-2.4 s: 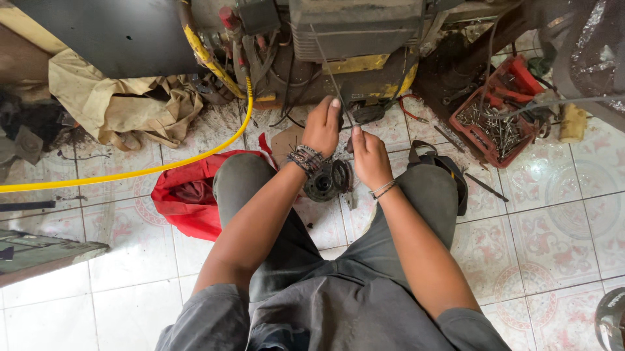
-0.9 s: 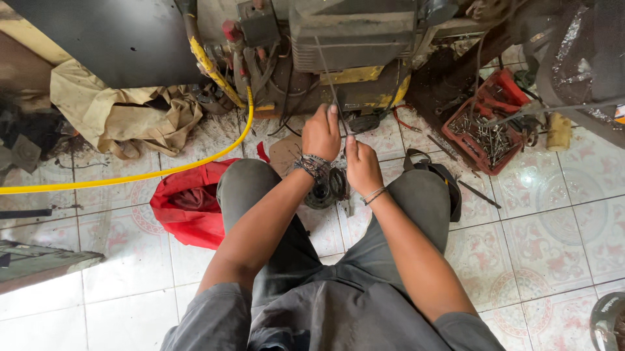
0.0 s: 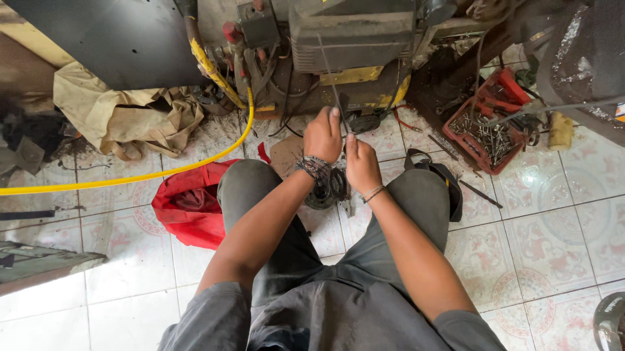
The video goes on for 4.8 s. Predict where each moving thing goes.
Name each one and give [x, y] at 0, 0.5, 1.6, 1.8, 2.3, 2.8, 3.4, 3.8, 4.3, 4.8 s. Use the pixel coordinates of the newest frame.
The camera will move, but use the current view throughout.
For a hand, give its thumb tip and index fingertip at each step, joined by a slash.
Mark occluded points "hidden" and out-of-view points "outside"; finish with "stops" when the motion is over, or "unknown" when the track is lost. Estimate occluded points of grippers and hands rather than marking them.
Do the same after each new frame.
left hand: [333, 109]/[337, 113] [344, 118]/[344, 122] [336, 112]/[335, 114] [344, 118]/[342, 120] [343, 118]/[340, 119] [336, 112]/[336, 116] [337, 112]/[336, 114] [341, 114]/[338, 119] [334, 110]/[331, 112] [346, 118]/[343, 121]

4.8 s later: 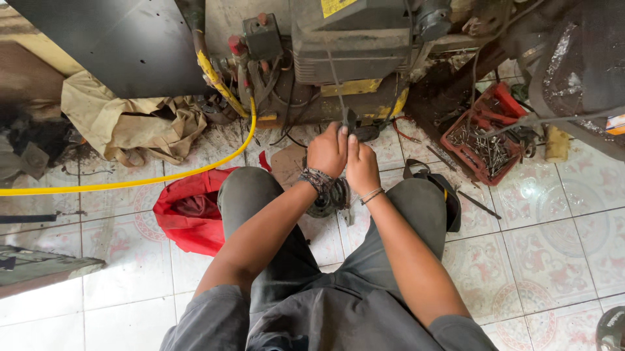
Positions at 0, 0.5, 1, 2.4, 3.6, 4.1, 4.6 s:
thin hacksaw blade: [340, 94] [331, 98] [335, 91] [337, 89] [386, 77] [356, 81] [351, 88]
small dark curved metal part: [351, 119] [340, 116] [347, 118] [350, 120] [338, 124] stops
left hand: [345, 128]/[342, 131] [334, 121]/[332, 127] [340, 124]/[338, 125] [342, 127]/[339, 128] [343, 132]/[346, 130] [339, 138]/[334, 121] [334, 141]/[333, 131]
right hand: [353, 137]/[347, 160] [349, 145]/[347, 170] [352, 139]/[347, 164] [353, 137]/[348, 163] [382, 131]/[361, 148] [370, 140]/[361, 138] [363, 140]/[358, 143]

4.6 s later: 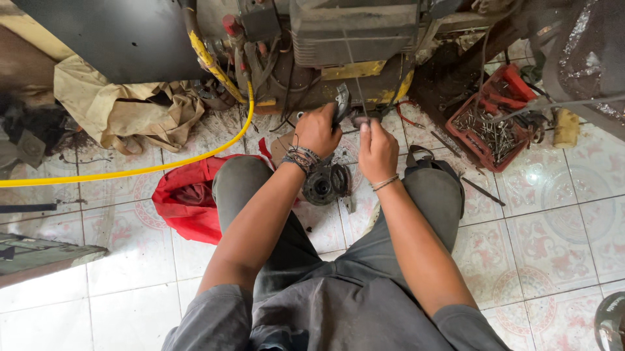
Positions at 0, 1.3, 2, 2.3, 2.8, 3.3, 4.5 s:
thin hacksaw blade: [353, 70] [335, 78] [322, 86] [318, 85] [323, 85] [323, 85] [325, 78]
small dark curved metal part: [341, 105] [330, 107] [327, 111] [325, 110] [333, 111] [333, 110] [337, 104]
left hand: [336, 127]/[335, 116] [326, 106]/[331, 101] [319, 100]/[328, 110] [318, 96]/[317, 95] [327, 101]/[333, 110] [327, 102]/[329, 108] [335, 106]/[329, 103]
right hand: [366, 125]/[360, 128] [358, 140]/[353, 109] [354, 149]/[340, 118] [354, 153]/[339, 122] [355, 148]/[340, 116] [353, 150]/[339, 119] [354, 145]/[341, 113]

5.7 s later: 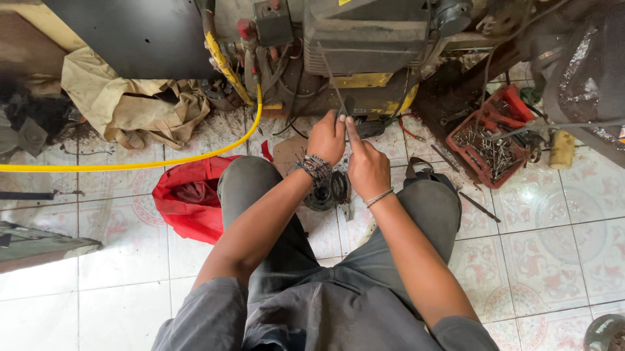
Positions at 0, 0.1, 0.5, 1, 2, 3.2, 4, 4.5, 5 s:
left hand: [343, 115]/[340, 114] [339, 111]/[336, 110] [342, 113]/[340, 114] [336, 108]/[330, 104] [341, 113]/[339, 112] [341, 111]/[337, 109] [335, 106]/[331, 103] [343, 113]/[340, 111] [337, 110]/[336, 113]

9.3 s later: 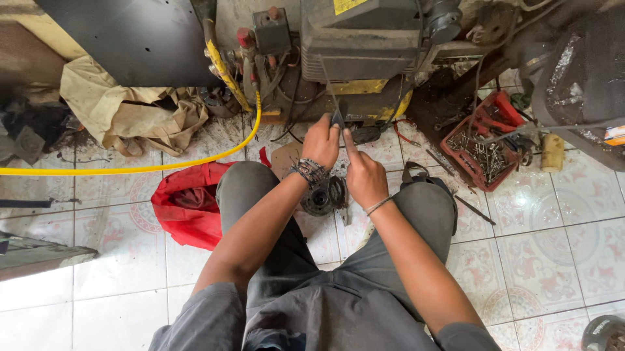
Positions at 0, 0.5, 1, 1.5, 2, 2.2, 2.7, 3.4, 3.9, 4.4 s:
thin hacksaw blade: [334, 98] [336, 92] [375, 86] [341, 96] [364, 89] [369, 87] [360, 99] [339, 105] stops
left hand: [334, 124]/[332, 115] [337, 123]/[332, 112] [341, 130]/[343, 120] [340, 141]/[341, 122] [342, 136]/[339, 119] [344, 134]/[342, 121] [339, 129]/[338, 121] [337, 123]/[342, 128] stops
right hand: [354, 161]/[346, 132] [358, 156]/[350, 127] [374, 147]/[383, 120] [363, 148]/[361, 130] [370, 144]/[365, 135] [377, 141]/[366, 135] [369, 141]/[354, 151] [363, 143]/[350, 162] [360, 143]/[351, 166] [358, 144]/[351, 166]

